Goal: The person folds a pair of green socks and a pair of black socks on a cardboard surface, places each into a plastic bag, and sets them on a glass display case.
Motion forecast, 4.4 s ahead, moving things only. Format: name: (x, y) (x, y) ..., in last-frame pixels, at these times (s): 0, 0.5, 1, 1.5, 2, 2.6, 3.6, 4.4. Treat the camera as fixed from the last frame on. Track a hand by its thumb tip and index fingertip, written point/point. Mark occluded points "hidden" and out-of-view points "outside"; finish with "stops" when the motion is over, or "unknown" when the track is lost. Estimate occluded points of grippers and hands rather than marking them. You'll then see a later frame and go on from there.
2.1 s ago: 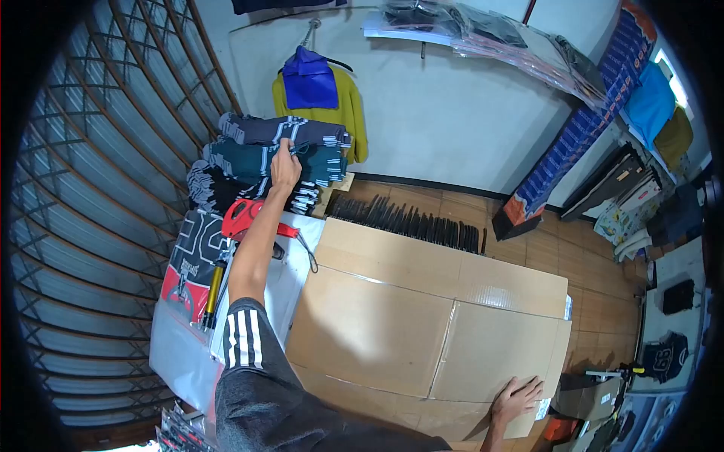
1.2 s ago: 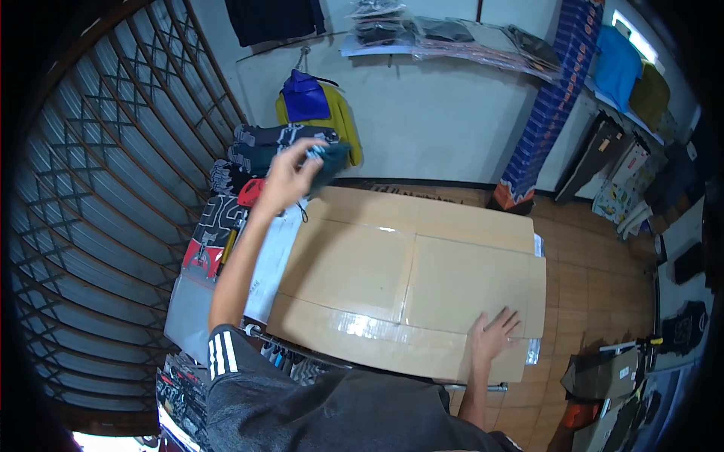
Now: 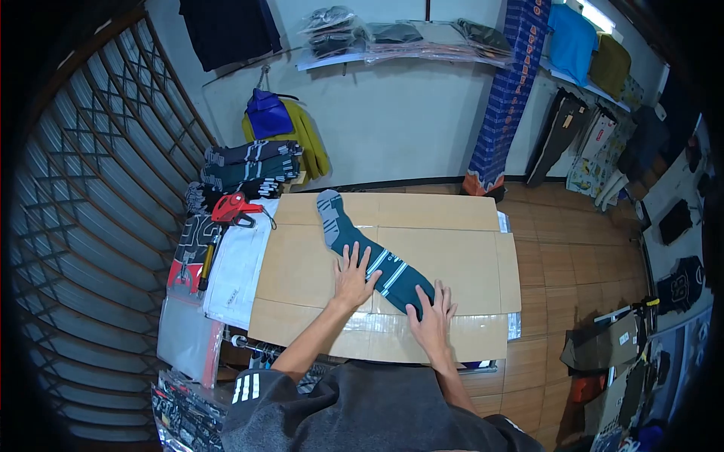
pair of green and grey socks: (373, 259) (390, 276) (390, 277) (394, 278) (393, 279) (392, 279) stops
left hand: (380, 273)/(367, 247) (389, 299)/(377, 278) (341, 276)/(313, 263) (338, 275)/(322, 258) (334, 270)/(323, 260) (325, 269)/(307, 255) (342, 285)/(330, 270) (423, 293)/(426, 270)
right hand: (410, 308)/(420, 289) (456, 289)/(475, 267) (454, 279)/(480, 266) (472, 272)/(484, 268) (473, 278)/(488, 270) (476, 278)/(485, 272) (473, 281)/(490, 273) (466, 288)/(482, 285)

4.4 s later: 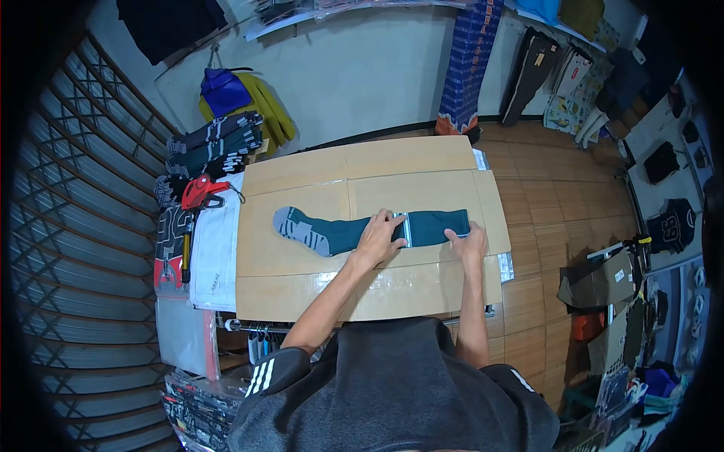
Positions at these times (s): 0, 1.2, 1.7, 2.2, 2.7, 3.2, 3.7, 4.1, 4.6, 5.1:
pair of green and grey socks: (364, 233) (354, 232) (342, 235) (353, 235) (380, 233) (383, 232) (371, 234) stops
left hand: (404, 242)/(403, 217) (357, 249)/(348, 225) (312, 236)/(274, 231) (326, 234)/(306, 222) (373, 255)/(364, 211) (383, 258)/(372, 210) (395, 263)/(377, 233) (371, 297)/(363, 282) (317, 414)/(309, 410) (295, 421)/(300, 414)
right hand: (449, 231)/(466, 226) (369, 238)/(381, 221) (374, 237)/(381, 212) (391, 253)/(400, 217) (391, 253)/(406, 214) (392, 255)/(398, 216) (392, 250)/(392, 226) (396, 259)/(401, 223) (348, 384)/(342, 367) (345, 448)/(335, 437)

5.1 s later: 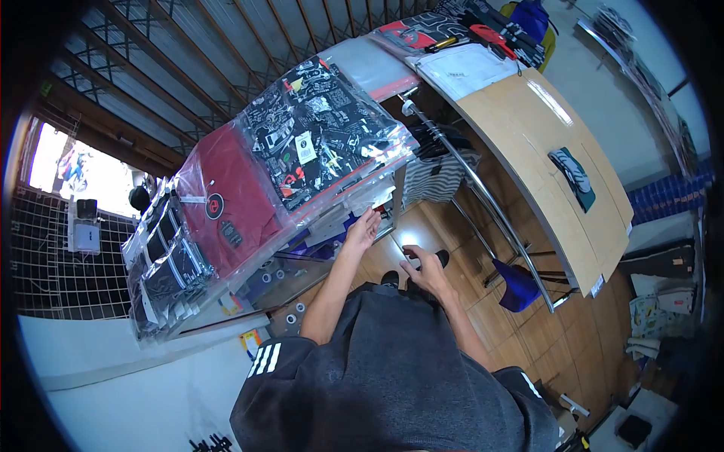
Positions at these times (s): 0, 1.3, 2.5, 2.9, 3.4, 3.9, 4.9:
pair of green and grey socks: (575, 177) (575, 177) (575, 177) (575, 177) (575, 177) (574, 176) (582, 199)
clear plastic bag with white header: hidden (399, 237) (543, 214) (544, 135) (551, 131) (558, 124) (568, 129)
left hand: (368, 207)/(372, 210) (393, 239)/(396, 243) (505, 183)/(505, 181) (514, 105)/(512, 104) (531, 151)/(532, 150) (548, 162)/(545, 155) (558, 156)/(558, 149)
right hand: (403, 264)/(406, 247) (408, 230)/(409, 232) (580, 247)/(580, 242) (594, 217)/(593, 216) (589, 218)/(592, 216) (574, 181)/(588, 169) (577, 193)/(600, 190)

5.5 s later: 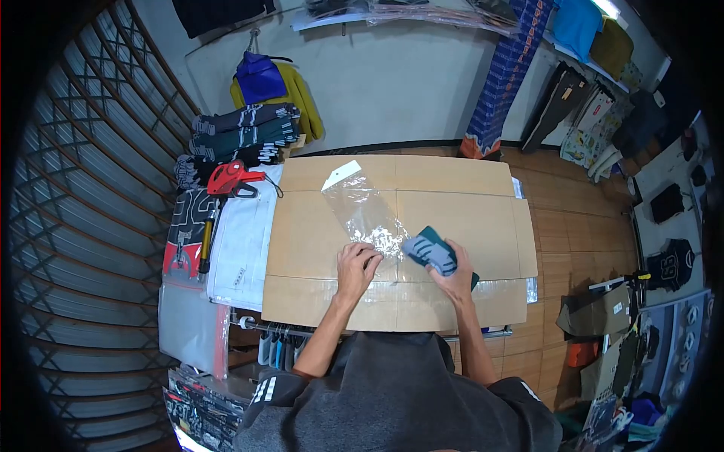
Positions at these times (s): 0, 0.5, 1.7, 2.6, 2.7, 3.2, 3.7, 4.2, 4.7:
pair of green and grey socks: (438, 257) (415, 271) (400, 264) (383, 244) (386, 248) (380, 222) stops
left hand: (380, 259)/(378, 255) (378, 258)/(376, 255) (375, 265)/(351, 241) (375, 271)/(361, 238) (376, 273)/(366, 240) (378, 275)/(369, 240) (377, 275)/(368, 240) (376, 264)/(357, 234) (371, 261)/(364, 243)
right hand: (430, 266)/(446, 241) (408, 286)/(408, 259) (410, 291)/(422, 272) (392, 285)/(395, 261) (398, 295)/(397, 272) (397, 271)/(387, 247) (391, 274)/(386, 249) (421, 252)/(421, 247) (415, 246)/(413, 242)

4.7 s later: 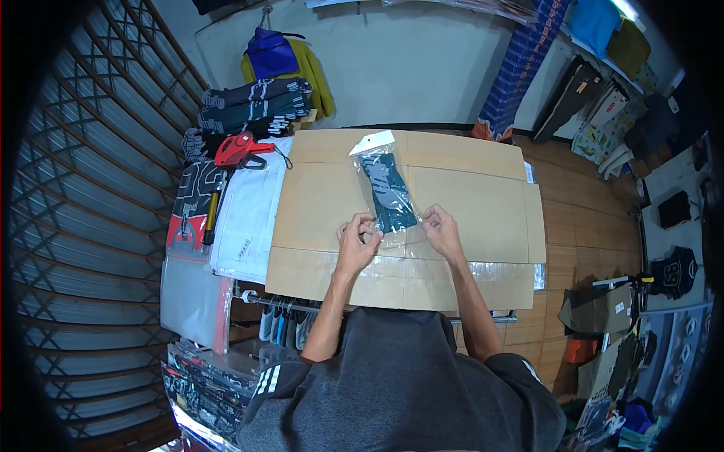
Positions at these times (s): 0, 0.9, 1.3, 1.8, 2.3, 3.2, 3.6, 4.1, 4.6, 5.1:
pair of green and grey socks: (389, 193) (394, 194) (394, 195) (394, 195) (399, 197) (429, 245) (408, 246) (410, 241) stops
clear plastic bag with white header: (387, 190) (393, 186) (393, 187) (393, 187) (398, 189) (429, 247) (414, 256) (417, 252) (417, 248) (416, 244)
left hand: (380, 235)/(374, 217) (384, 232)/(378, 232) (375, 224)/(368, 233) (373, 225)/(372, 226) (379, 237)/(382, 222) (403, 207)/(396, 198) (384, 214)/(377, 212) (380, 217)/(377, 216) (375, 217)/(369, 215) (363, 210)/(359, 210)
right hand: (425, 222)/(424, 218) (420, 227)/(420, 226) (418, 220)/(421, 227) (420, 219)/(425, 228) (425, 224)/(426, 222) (435, 199)/(443, 191) (398, 242)/(406, 212) (385, 248)/(389, 220) stops

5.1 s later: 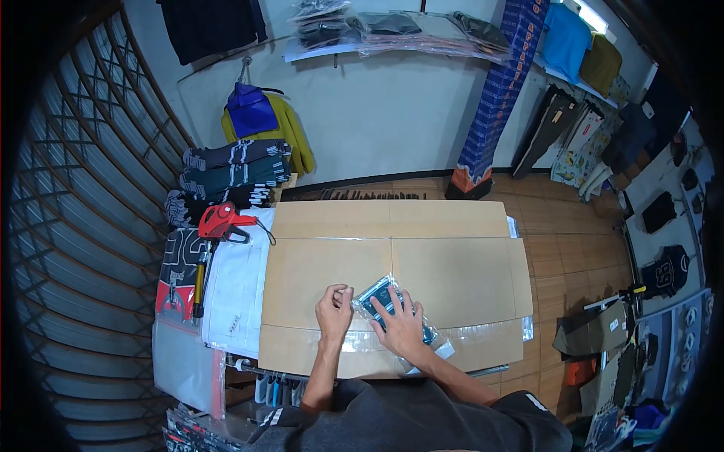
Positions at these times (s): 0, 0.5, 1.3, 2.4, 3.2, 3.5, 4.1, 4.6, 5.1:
pair of green and grey socks: (396, 314) (396, 313) (392, 326) outside hidden hidden hidden hidden hidden
clear plastic bag with white header: (403, 320) (404, 321) (401, 334) outside hidden hidden hidden hidden hidden
left hand: (349, 290)/(345, 289) (354, 290)/(351, 286) (367, 310)/(360, 304) outside unknown
right hand: (374, 323)/(374, 300) (375, 323)/(374, 301) (379, 337)/(398, 299) outside unknown

